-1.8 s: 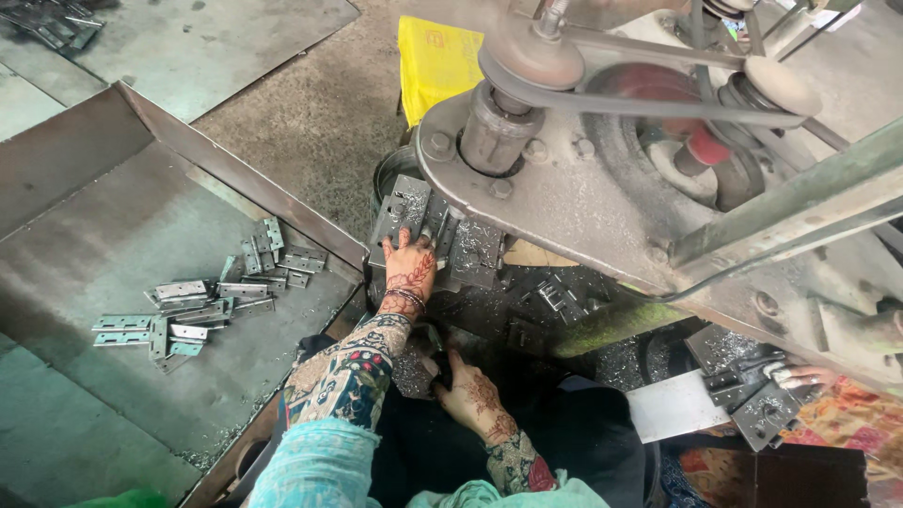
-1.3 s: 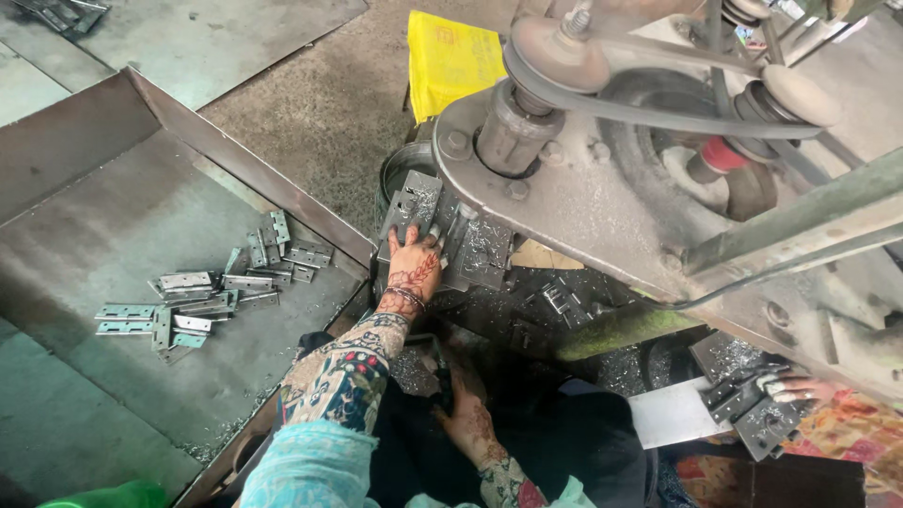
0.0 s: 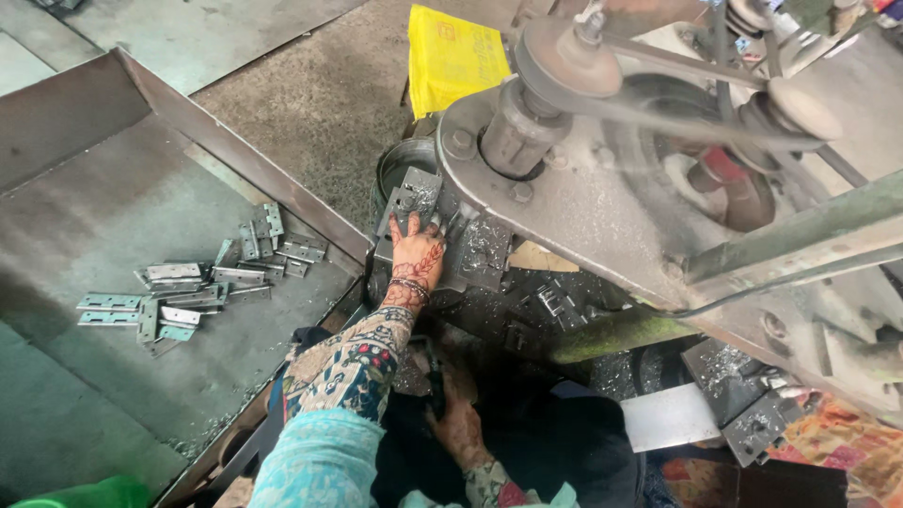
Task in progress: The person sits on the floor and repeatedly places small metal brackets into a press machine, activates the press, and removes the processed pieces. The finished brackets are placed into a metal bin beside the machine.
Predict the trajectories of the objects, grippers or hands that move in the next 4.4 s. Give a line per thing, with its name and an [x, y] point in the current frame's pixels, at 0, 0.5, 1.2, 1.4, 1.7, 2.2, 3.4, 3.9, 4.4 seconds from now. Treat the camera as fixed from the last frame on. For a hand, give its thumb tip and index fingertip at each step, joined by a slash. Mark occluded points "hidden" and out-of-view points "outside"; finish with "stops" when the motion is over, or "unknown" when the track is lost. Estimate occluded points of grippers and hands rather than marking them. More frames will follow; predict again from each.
black metal crank handle: [436, 392] [440, 363] [442, 362] [448, 361] [453, 362] [480, 335] [448, 354] [442, 386] [441, 387]
small steel hinge: [450, 231] [451, 226] [447, 222] [443, 255] [449, 261] [454, 243] [447, 237] [450, 228] [453, 227]
left hand: [433, 242]/[440, 229] [440, 243]/[444, 223] [434, 245]/[441, 226] [429, 280]/[431, 269] [439, 283]/[438, 270] [458, 277]/[461, 262] [444, 258]/[443, 242] [435, 251]/[438, 245] [440, 241]/[443, 237]
right hand: [427, 412]/[449, 365] [437, 391]/[453, 348] [440, 386]/[455, 344] [441, 382]/[456, 339] [448, 379]/[462, 342] [470, 335]/[486, 309] [443, 373]/[460, 333] [431, 408]/[454, 363] [432, 410]/[450, 363]

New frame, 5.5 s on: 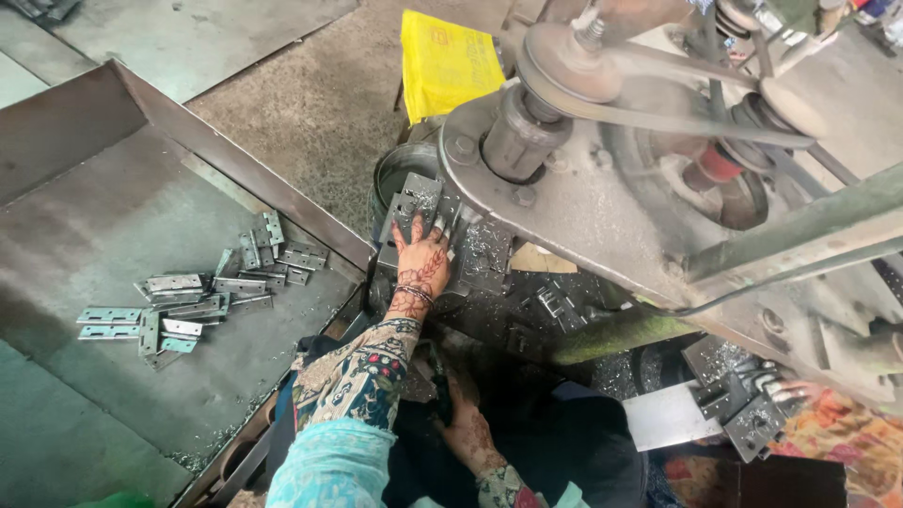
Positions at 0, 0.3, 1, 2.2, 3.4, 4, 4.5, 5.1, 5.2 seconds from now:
black metal crank handle: [442, 395] [453, 365] [454, 373] [455, 369] [450, 342] [448, 366] [442, 398] [436, 408] [439, 395]
small steel hinge: [450, 229] [403, 232] [234, 270] hidden hidden hidden hidden hidden hidden
small steel hinge: hidden hidden hidden [443, 260] [446, 269] [446, 250] [446, 245] [443, 245] [444, 238]
left hand: [442, 251]/[451, 227] [412, 258]/[411, 234] [242, 292]/[250, 274] [434, 276]/[439, 249] [436, 289]/[437, 272] [434, 277]/[432, 261] [426, 266]/[429, 253] [430, 260]/[434, 243] [430, 262]/[433, 248]
right hand: [434, 418]/[454, 363] [448, 381]/[458, 345] [444, 388]/[459, 350] [448, 389]/[460, 351] [448, 335]/[458, 278] [443, 390]/[458, 345] [433, 419]/[454, 373] stops

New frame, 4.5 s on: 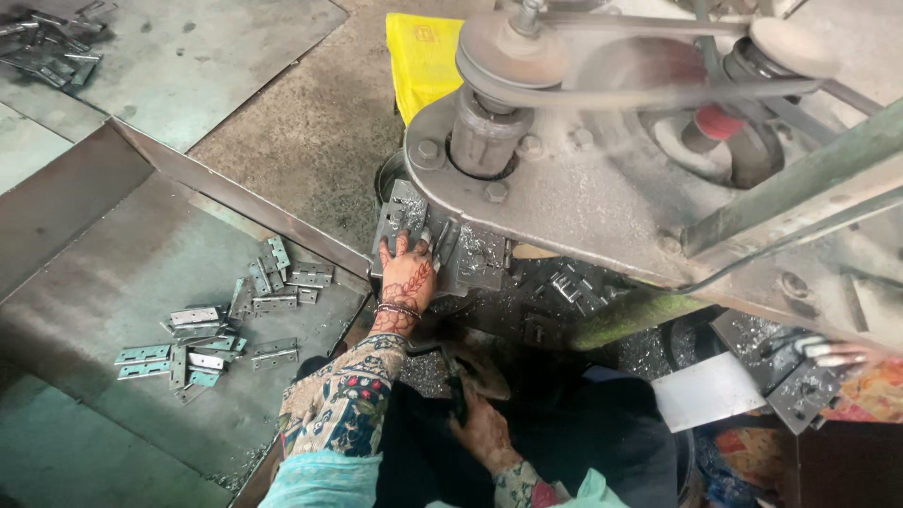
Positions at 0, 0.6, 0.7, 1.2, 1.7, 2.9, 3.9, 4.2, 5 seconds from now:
small steel hinge: [442, 241] [439, 242] [439, 234] [444, 232] [436, 237] [461, 285] [444, 243] stops
left hand: [424, 265]/[426, 252] [427, 259]/[429, 240] [427, 261]/[430, 245] [432, 256]/[437, 234] [426, 262]/[430, 239] [437, 289]/[438, 274] [435, 264]/[436, 256] [436, 259]/[436, 248] [431, 259]/[436, 243]
right hand: [450, 419]/[467, 370] [444, 427]/[459, 372] [444, 422]/[460, 371] [445, 415]/[460, 367] [444, 414]/[455, 365] [472, 303]/[480, 278] [450, 407]/[461, 358] stops

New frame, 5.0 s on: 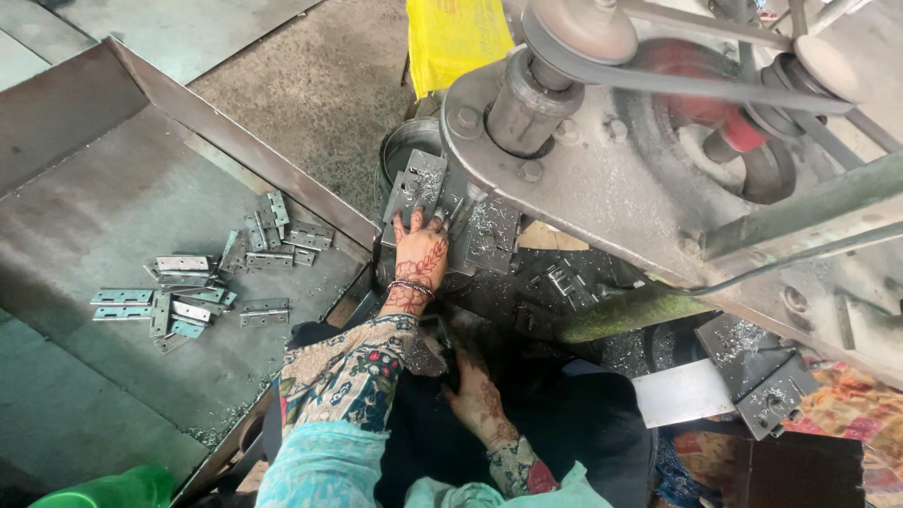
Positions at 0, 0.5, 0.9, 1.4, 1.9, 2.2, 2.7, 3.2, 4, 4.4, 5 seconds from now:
black metal crank handle: [450, 368] [448, 371] [449, 356] [448, 363] [450, 368] [452, 361] [444, 369] [457, 352] stops
small steel hinge: [450, 219] [453, 206] [454, 204] [455, 206] [456, 201] [456, 200] [457, 196] [274, 257] hidden hidden hidden
small steel hinge: [264, 312] [264, 312] [264, 312] [264, 312] [264, 312] [264, 312] [264, 312] [258, 320] [248, 331] [297, 261] [434, 237]
left hand: [441, 239]/[446, 223] [442, 228]/[446, 214] [444, 229]/[451, 213] [445, 229]/[452, 210] [447, 228]/[453, 211] [446, 227]/[451, 209] [454, 233]/[455, 211] [314, 278]/[309, 272] [267, 347]/[241, 314] [309, 275]/[286, 235] [425, 262]/[430, 236]
right hand: [444, 388]/[461, 340] [438, 391]/[455, 345] [447, 378]/[459, 331] [444, 383]/[458, 337] [444, 387]/[460, 341] [448, 381]/[464, 336] [440, 389]/[458, 347] [449, 366]/[462, 327] [446, 366]/[463, 326] [442, 370]/[460, 329] [443, 374]/[460, 329]

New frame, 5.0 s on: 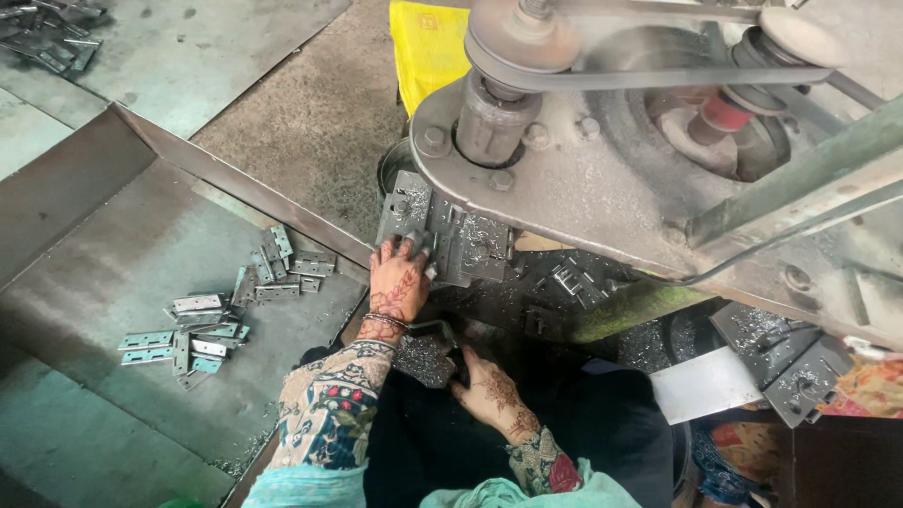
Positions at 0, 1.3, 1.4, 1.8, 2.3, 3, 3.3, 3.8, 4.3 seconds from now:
black metal crank handle: [459, 364] [453, 367] [453, 387] [456, 371] [452, 397] [454, 374] [454, 377] [469, 387] [469, 387]
small steel hinge: [423, 254] [441, 230] [443, 224] [441, 224] [444, 231] [430, 271] [428, 276] [456, 286] [435, 260]
left hand: [423, 278]/[426, 252] [440, 241]/[443, 226] [438, 241]/[442, 230] [436, 245]/[442, 231] [437, 252]/[443, 232] [433, 294]/[431, 281] [428, 288]/[433, 269] [432, 283]/[439, 266] [437, 275]/[439, 253]
right hand: [452, 387]/[466, 341] [453, 392]/[465, 349] [447, 404]/[461, 357] [454, 389]/[466, 343] [448, 412]/[463, 365] [451, 394]/[462, 344] [453, 395]/[463, 347] [475, 299]/[485, 275] [456, 305]/[456, 282]

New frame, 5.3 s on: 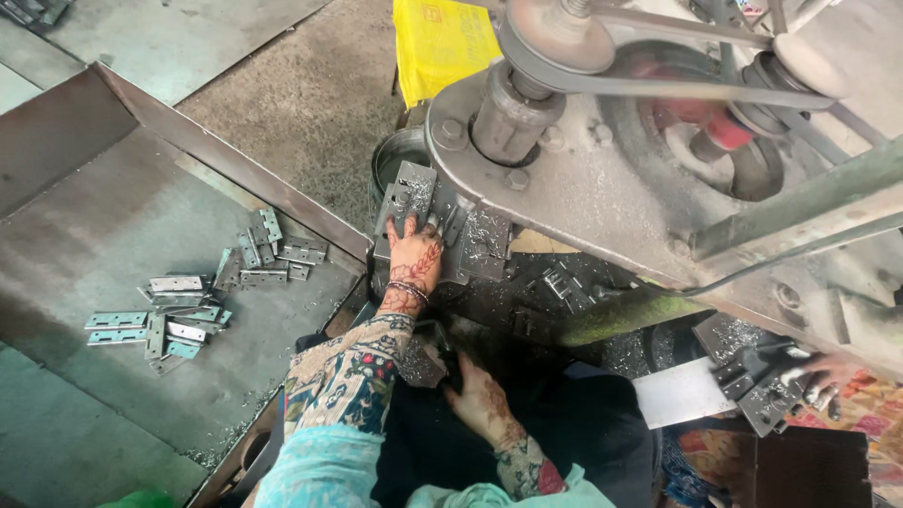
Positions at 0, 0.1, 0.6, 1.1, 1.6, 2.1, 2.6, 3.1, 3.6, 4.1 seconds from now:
black metal crank handle: [450, 368] [450, 365] [449, 380] [444, 389] [452, 363] stops
small steel hinge: [447, 226] [449, 223] [448, 223] [452, 221] [346, 251] hidden hidden hidden hidden hidden
small steel hinge: hidden hidden hidden hidden hidden [184, 321] [209, 338] [373, 231] [419, 251] [439, 245]
small steel hinge: hidden hidden hidden hidden hidden [157, 327] [172, 360] stops
left hand: [432, 244]/[438, 233] [434, 242]/[440, 228] [435, 243]/[441, 223] [442, 241]/[445, 222] [355, 261]/[349, 245] [225, 337]/[193, 316] [238, 356]/[238, 342] [367, 264]/[370, 236] [418, 273]/[421, 248] [421, 267]/[423, 258]
right hand: [447, 388]/[461, 340] [446, 388]/[459, 347] [440, 396]/[456, 347] [438, 402]/[454, 357] [448, 377]/[460, 341] [441, 374]/[455, 336] stops

